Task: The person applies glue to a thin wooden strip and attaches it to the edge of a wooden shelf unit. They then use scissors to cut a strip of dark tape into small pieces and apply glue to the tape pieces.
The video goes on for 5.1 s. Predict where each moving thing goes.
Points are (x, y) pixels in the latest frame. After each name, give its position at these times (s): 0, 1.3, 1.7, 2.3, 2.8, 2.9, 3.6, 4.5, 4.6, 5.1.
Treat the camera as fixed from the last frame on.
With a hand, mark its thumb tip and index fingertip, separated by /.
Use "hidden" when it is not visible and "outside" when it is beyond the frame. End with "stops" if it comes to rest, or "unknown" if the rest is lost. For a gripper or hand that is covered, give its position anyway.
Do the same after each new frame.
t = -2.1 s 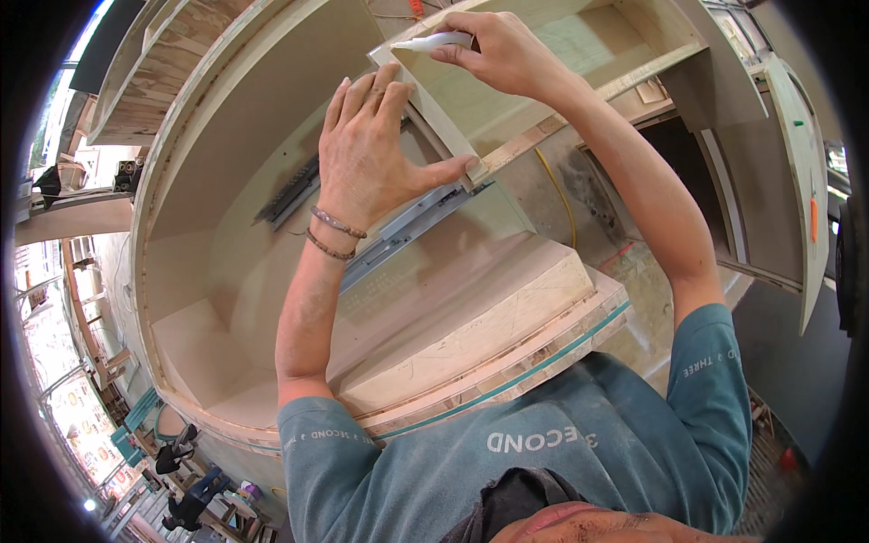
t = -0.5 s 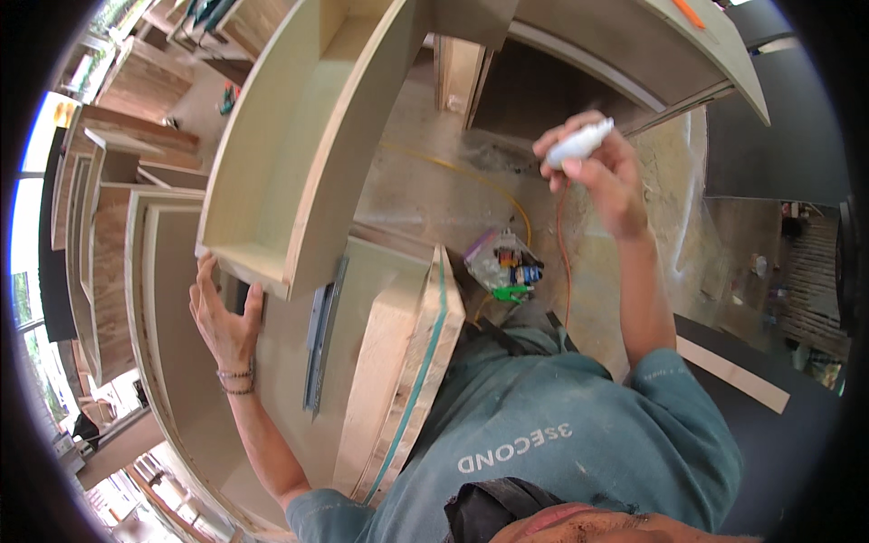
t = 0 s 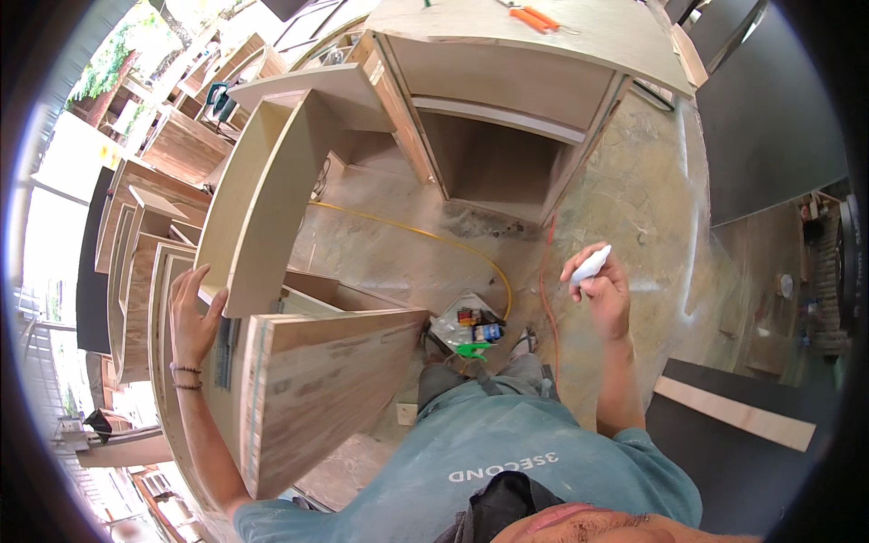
small white glue bottle: (589, 266) (681, 174) (601, 17) (568, 0) (579, 2) (580, 3) outside stops
green and white flip-flop: (527, 342) (527, 342) (527, 342) (527, 342) (527, 342) (527, 342) (527, 342) (502, 205) (498, 215) (463, 177)
left hand: (222, 292)/(204, 269) (509, 169)/(500, 163) (477, 47)/(463, 21) (466, 42)/(465, 22) (480, 37)/(472, 24) (477, 38)/(471, 24) (308, 219)/(300, 206) (254, 313)/(237, 320) (255, 314)/(238, 320) (255, 300)/(240, 301)
right hand: (586, 283)/(581, 259) (670, 186)/(675, 175) (600, 34)/(606, 34) (603, 25)/(605, 24) (597, 24)/(597, 20) (597, 24)/(597, 20) outside (489, 224)/(504, 215) (489, 220)/(504, 214) (462, 187)/(464, 183)

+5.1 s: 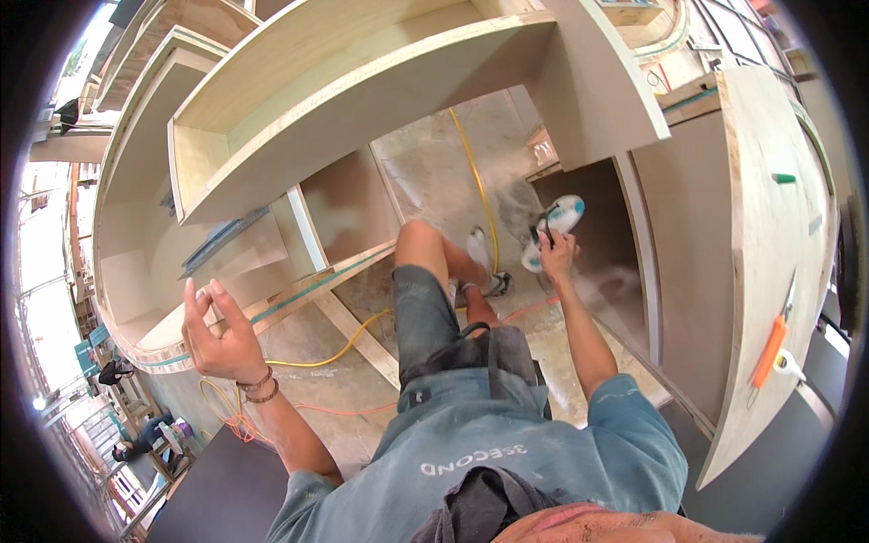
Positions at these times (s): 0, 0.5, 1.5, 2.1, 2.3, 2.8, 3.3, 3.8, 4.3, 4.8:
green and white flip-flop: (553, 231) (527, 300) (527, 236) (522, 204) (517, 204) (518, 194) (500, 189) (474, 224) (465, 214) (465, 214)
left hand: (212, 283)/(193, 279) (495, 223)/(505, 220) (556, 208)/(545, 205) (519, 202)/(518, 178) (508, 198)/(509, 171) (506, 188)/(515, 161) (485, 170)/(489, 153) (442, 206)/(424, 182) (404, 283)/(398, 270) outside
right hand: (541, 236)/(548, 231) (552, 286)/(566, 307) (557, 243)/(565, 235) (537, 207)/(562, 182) (523, 204)/(541, 164) (523, 185)/(538, 185) (507, 178)/(514, 167) (481, 208)/(487, 202) (527, 247)/(532, 240) (546, 278)/(551, 282)

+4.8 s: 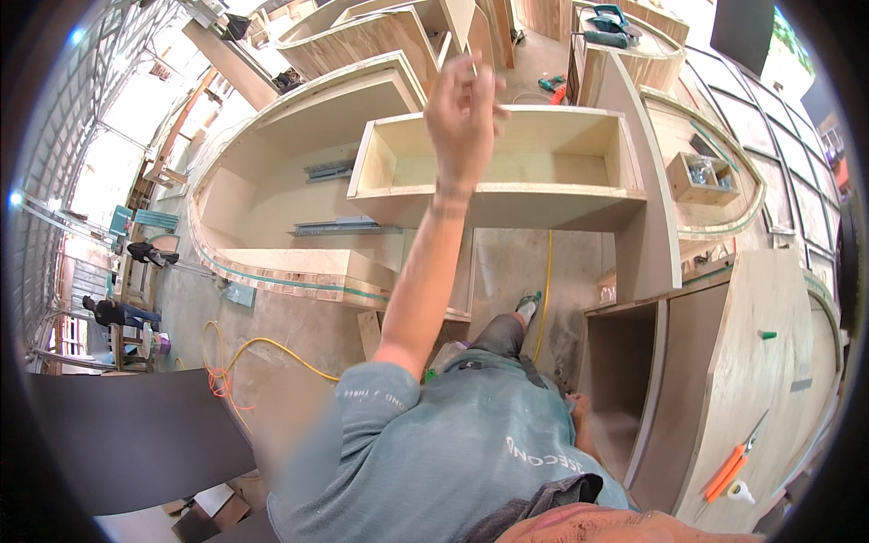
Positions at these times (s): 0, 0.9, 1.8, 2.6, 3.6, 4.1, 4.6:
orange-handled scissors: (735, 460) (735, 460) (735, 460) (735, 460) (742, 433) (746, 474) (711, 467)
long beige edging strip with dark back: hidden (372, 6) (393, 14) hidden (771, 360) stops
left hand: (488, 76)/(483, 62) (403, 16)/(397, 21) (386, 14)/(382, 20) outside (725, 361)/(748, 344) (728, 349)/(738, 329) (717, 337)/(725, 312)
right hand: (565, 395)/(567, 400) (565, 367)/(563, 377) (559, 370)/(557, 371) (584, 347)/(581, 357) (717, 448)/(729, 455) (736, 502)/(739, 482) (701, 467)/(711, 436)

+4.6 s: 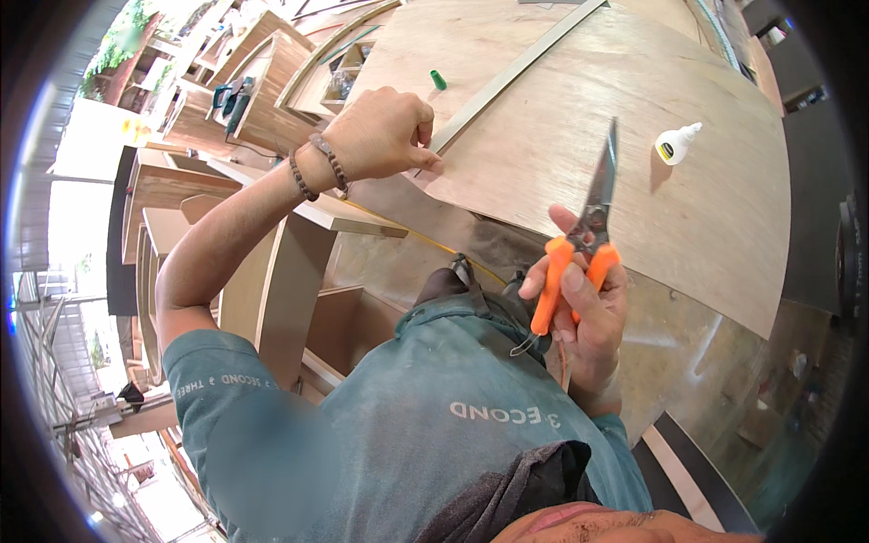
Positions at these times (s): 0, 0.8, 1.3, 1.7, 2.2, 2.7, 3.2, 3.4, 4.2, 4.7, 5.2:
orange-handled scissors: (584, 244) (613, 273) (613, 245) (579, 238) (573, 235) (574, 241) (584, 235) (583, 197) (486, 344) (482, 362) (488, 379)
long beige edging strip with dark back: (513, 73) (527, 111) (544, 163) (541, 163) (535, 162) (539, 171) (542, 141) (542, 141) (535, 205) (552, 230) (545, 224)
short cut pieces of edging strip: hidden hidden hidden hidden hidden hidden (497, 253) (490, 248) (511, 271) (524, 281) hidden
left hand: (435, 163)/(413, 143) (458, 167)/(477, 173) (509, 224)/(536, 223) (499, 226)/(526, 220) (500, 223)/(526, 220) (502, 228)/(527, 226) (496, 236)/(524, 235) (487, 235)/(515, 233) (504, 255)/(536, 272) (517, 261)/(551, 280) (517, 260)/(557, 269)
right hand: (569, 263)/(550, 216) (598, 297)/(584, 239) (616, 270)/(615, 266) (569, 253)/(590, 249) (562, 251)/(586, 251) (562, 251)/(594, 260) (565, 251)/(601, 254) (557, 228)/(579, 198) (503, 322)/(513, 295) (500, 343)/(511, 311) (510, 337)/(511, 318)

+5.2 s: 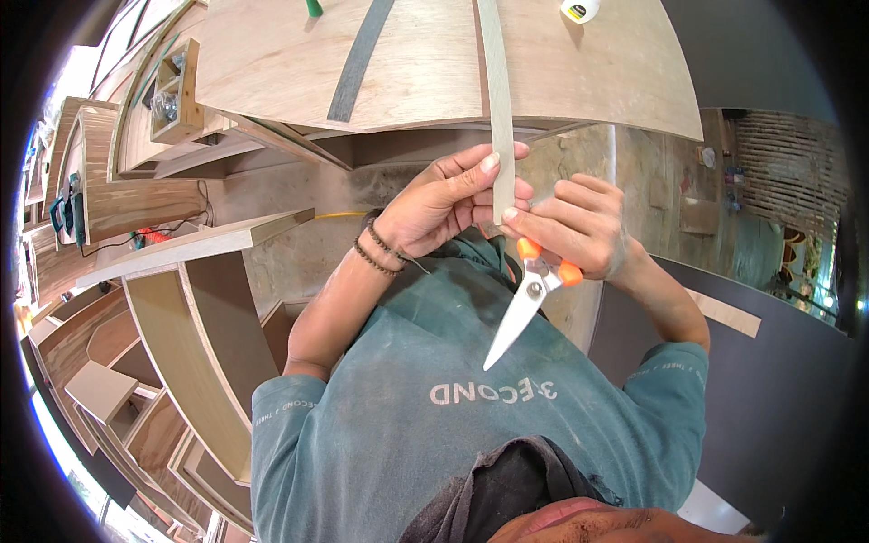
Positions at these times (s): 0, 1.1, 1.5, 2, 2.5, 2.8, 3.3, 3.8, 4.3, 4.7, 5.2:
orange-handled scissors: (534, 289) (539, 105) (523, 123) (513, 139) (446, 149) (497, 275) (560, 266) (589, 162) (569, 114) (532, 100) (520, 96)
long beige edging strip with dark back: (500, 109) (483, 2) (480, 27) (463, 29) (462, 44) (467, 85) (488, 108) (482, 57) outside outside (485, 2)
short cut pieces of edging strip: hidden hidden hidden (444, 139) (428, 192) (453, 174) (485, 195) (465, 154) (435, 101) (445, 91) (446, 84)
left hand: (485, 158)/(519, 152) (457, 109)/(436, 76) (454, 133)/(433, 105) (452, 149)/(435, 123) (408, 165)/(437, 160) (434, 158)/(476, 156) (471, 160)/(515, 156) (481, 154)/(470, 123) (451, 111)/(426, 79) (452, 116)/(431, 82) (454, 105)/(431, 73)
right hand: (519, 238)/(516, 217) (541, 125)/(544, 118) (522, 141)/(545, 140) (517, 156)/(539, 153) (472, 145)/(457, 99) (484, 233)/(474, 195) (511, 237)/(501, 213) (566, 182)/(567, 140) (574, 136)/(562, 98) (533, 123)/(553, 114) (522, 112)/(554, 121)

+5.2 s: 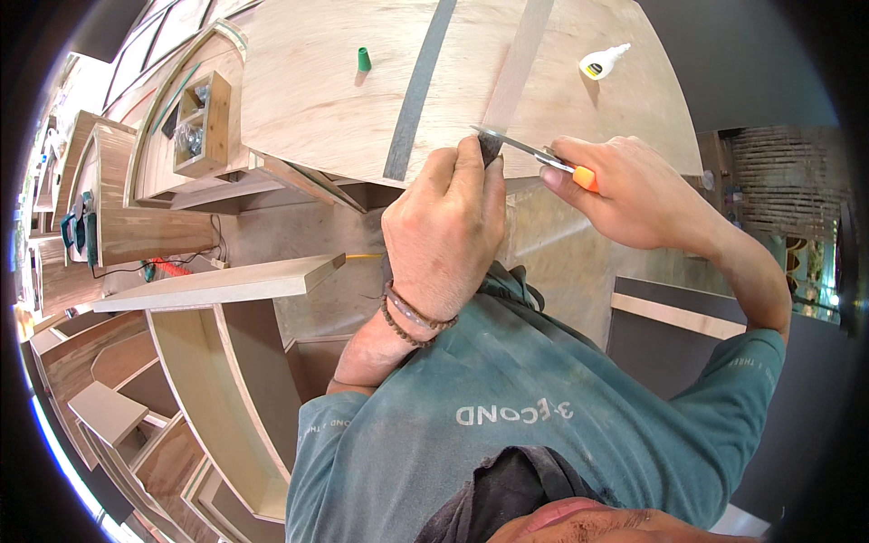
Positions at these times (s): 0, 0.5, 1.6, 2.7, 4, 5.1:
orange-handled scissors: (547, 159) (553, 146) (551, 326) (566, 315) (561, 166) (520, 91)
long beige edging strip with dark back: (517, 71) (494, 70) (522, 157) (490, 138) (526, 73) (459, 41)
short cut pieces of edging strip: (489, 151) (479, 198) (510, 220) hidden (493, 141) (453, 180)
left hand: (496, 170)/(477, 141) (489, 210)/(473, 182) (494, 207)/(532, 203) (497, 206)/(526, 187) (489, 165)/(478, 126) (441, 158)/(459, 138)
right hand: (551, 174)/(574, 179) (543, 170)/(559, 159) (533, 286)/(529, 259) (537, 275)/(538, 255) (567, 190)/(557, 151) (531, 110)/(524, 86)

